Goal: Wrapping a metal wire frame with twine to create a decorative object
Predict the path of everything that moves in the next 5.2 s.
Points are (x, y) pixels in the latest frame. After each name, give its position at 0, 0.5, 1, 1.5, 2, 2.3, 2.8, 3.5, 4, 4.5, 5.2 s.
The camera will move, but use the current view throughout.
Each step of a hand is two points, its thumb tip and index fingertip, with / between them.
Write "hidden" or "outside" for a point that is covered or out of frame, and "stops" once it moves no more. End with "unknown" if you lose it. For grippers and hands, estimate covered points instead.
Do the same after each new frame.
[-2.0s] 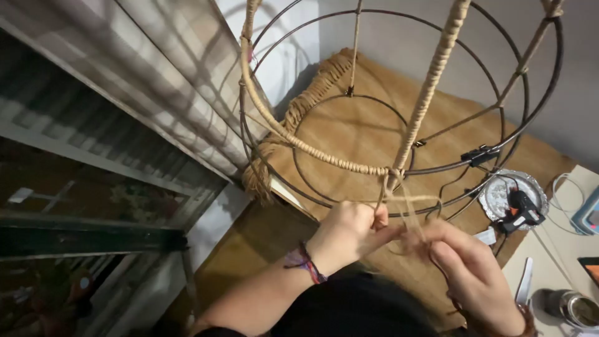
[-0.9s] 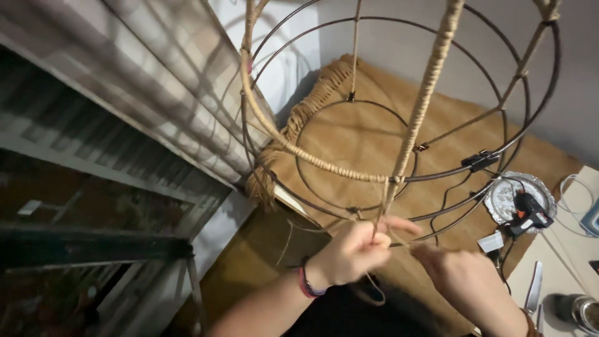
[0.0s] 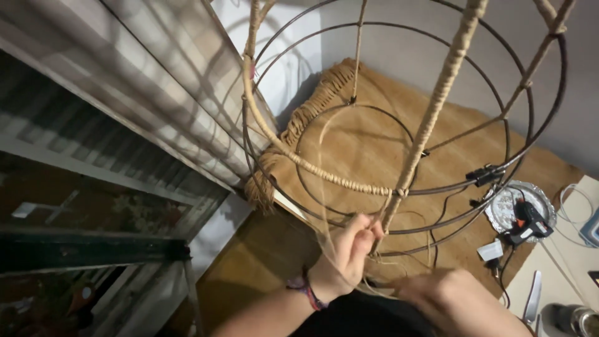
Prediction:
long strand of tan twine: (360, 281) (388, 164) (409, 160) (394, 219) (388, 200) (391, 212) (387, 220) (386, 214) (388, 215) (387, 219) (386, 201)
left hand: (366, 233)/(380, 237) (385, 138)/(387, 145) (419, 134)/(415, 118) (375, 235)/(398, 215) (378, 210)/(387, 223) (395, 225)/(388, 260) (406, 246)/(379, 273) (402, 238)/(401, 238) (395, 233)/(408, 265) (392, 251)/(386, 259) (376, 180)/(368, 205)
right hand: (397, 298)/(397, 299) (426, 192)/(427, 181) (410, 185)/(409, 173) (406, 272)/(391, 274) (483, 264)/(459, 264) (409, 279)/(425, 281) (420, 269)/(403, 259) (415, 276)/(405, 271) (416, 278)/(423, 282) (450, 253)/(427, 234) (470, 161)/(443, 155)

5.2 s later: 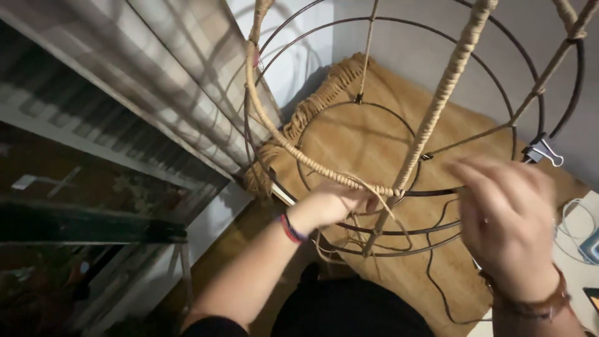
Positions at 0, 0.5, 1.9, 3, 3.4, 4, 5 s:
round metal wire frame: (404, 122) (410, 112) (423, 128) (438, 108) (402, 65) (389, 80) (390, 82)
long strand of tan twine: (386, 208) (398, 187) (441, 187) (391, 172) (359, 173) (340, 169) (338, 164)
left hand: (377, 186)/(367, 210) (437, 159)/(417, 149) (407, 216)/(426, 213) (356, 168)/(375, 177) (346, 161)/(364, 191) (334, 170)/(364, 190) (350, 193)/(347, 202)
right hand: (475, 176)/(447, 167) (422, 184)/(416, 177) (485, 308)/(477, 282) (402, 177)/(412, 173) (341, 234)/(348, 237) (373, 252)/(363, 247) (423, 236)/(426, 250)

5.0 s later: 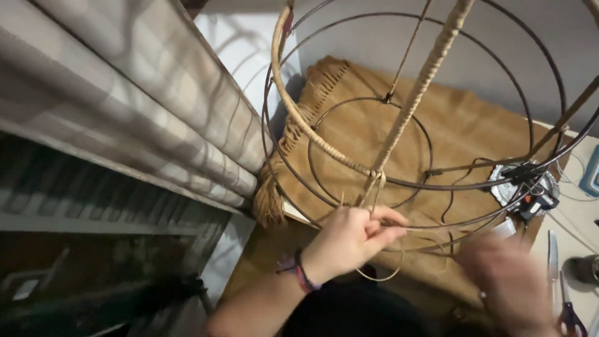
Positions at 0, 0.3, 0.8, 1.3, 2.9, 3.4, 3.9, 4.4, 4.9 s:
round metal wire frame: (419, 122) (419, 122) (419, 122) (419, 122) (411, 108) (423, 117) stops
long strand of tan twine: (376, 201) (413, 239) (411, 216) (396, 249) (402, 239) (429, 188) (379, 203) (399, 219) (399, 223)
left hand: (399, 229)/(397, 237) (409, 235)/(368, 243) (403, 228)/(377, 241) (410, 235)/(373, 242) (378, 182)/(406, 195) (388, 207)/(421, 208) (380, 214)/(403, 232) (399, 225)/(418, 235) (399, 235)/(403, 262)
right hand: (469, 246)/(479, 260) (427, 265)/(410, 238) (446, 247)/(421, 213) (429, 255)/(412, 224) (522, 298)/(500, 291) (420, 251)/(422, 250) (383, 271)/(378, 257) (412, 272)/(413, 274) (395, 265)/(404, 266)

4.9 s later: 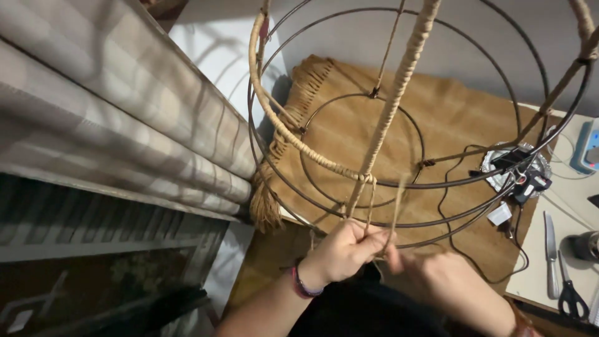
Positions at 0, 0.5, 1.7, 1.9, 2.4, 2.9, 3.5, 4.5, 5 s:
round metal wire frame: (408, 116) (408, 116) (393, 118) (392, 120) (390, 117) (394, 119) (406, 116) stops
long strand of tan twine: (393, 223) (389, 216) (367, 193) (382, 186) (383, 255) (391, 249) (391, 202) (411, 214) (397, 212)
left hand: (393, 237)/(399, 263) (390, 231)/(389, 265) (360, 218)/(365, 180) (383, 213)/(384, 172) (349, 196)/(393, 179) (377, 198)/(395, 213) (383, 221)/(385, 249) (398, 238)/(385, 258) (396, 235)/(386, 251)
right hand: (393, 265)/(402, 265) (420, 283)/(420, 273) (373, 171)/(361, 165) (374, 172)/(361, 165) (405, 290)/(410, 281) (407, 262)/(401, 272) (397, 272)/(406, 266) (404, 270)/(394, 253) (413, 248)/(395, 228)

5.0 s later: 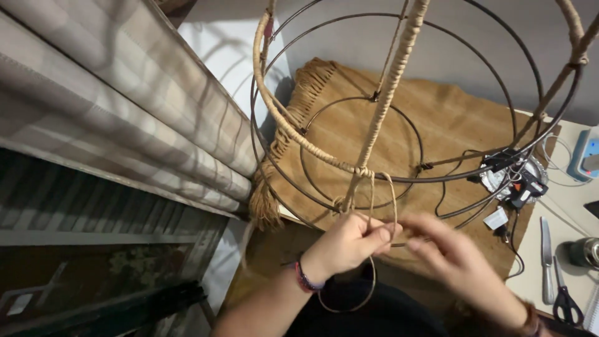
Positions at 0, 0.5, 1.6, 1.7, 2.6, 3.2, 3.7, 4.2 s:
round metal wire frame: (407, 117) (407, 117) (386, 120) (386, 118) (386, 118) (387, 115) (380, 103) (393, 108)
long strand of tan twine: (393, 211) (386, 247) (373, 180) (402, 218) (368, 198) (389, 181) (386, 200) (402, 228)
left hand: (392, 232)/(381, 248) (385, 218)/(404, 234) (401, 202)/(398, 189) (392, 223)/(399, 198) (360, 219)/(365, 207) (381, 210)/(390, 172) (358, 188)/(400, 172) (377, 185)/(384, 190)
right hand: (408, 246)/(391, 226) (394, 275)/(396, 268) (376, 153)/(368, 150) (400, 153)/(401, 155) (417, 239)/(410, 225) (375, 163)/(369, 167) (410, 253)/(414, 243) (502, 215)/(489, 201)

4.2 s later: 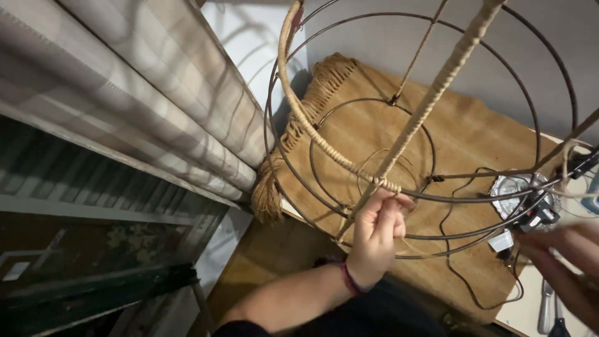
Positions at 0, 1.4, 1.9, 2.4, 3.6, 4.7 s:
round metal wire frame: (424, 124) (423, 115) (420, 108) (422, 111) (423, 112) (433, 107)
long strand of tan twine: (416, 251) (418, 180) (426, 187) (434, 235) (422, 237) (424, 242)
left hand: (393, 201)/(401, 207) (388, 189)/(396, 211) (407, 197)/(412, 196) (404, 196)/(426, 202) (406, 198)/(433, 208) (416, 199)/(432, 223)
right hand: (530, 254)/(517, 237) (434, 177)/(439, 170) (459, 198)/(456, 200) (472, 262)/(467, 262) (443, 259)/(432, 248) (430, 260)/(424, 248)

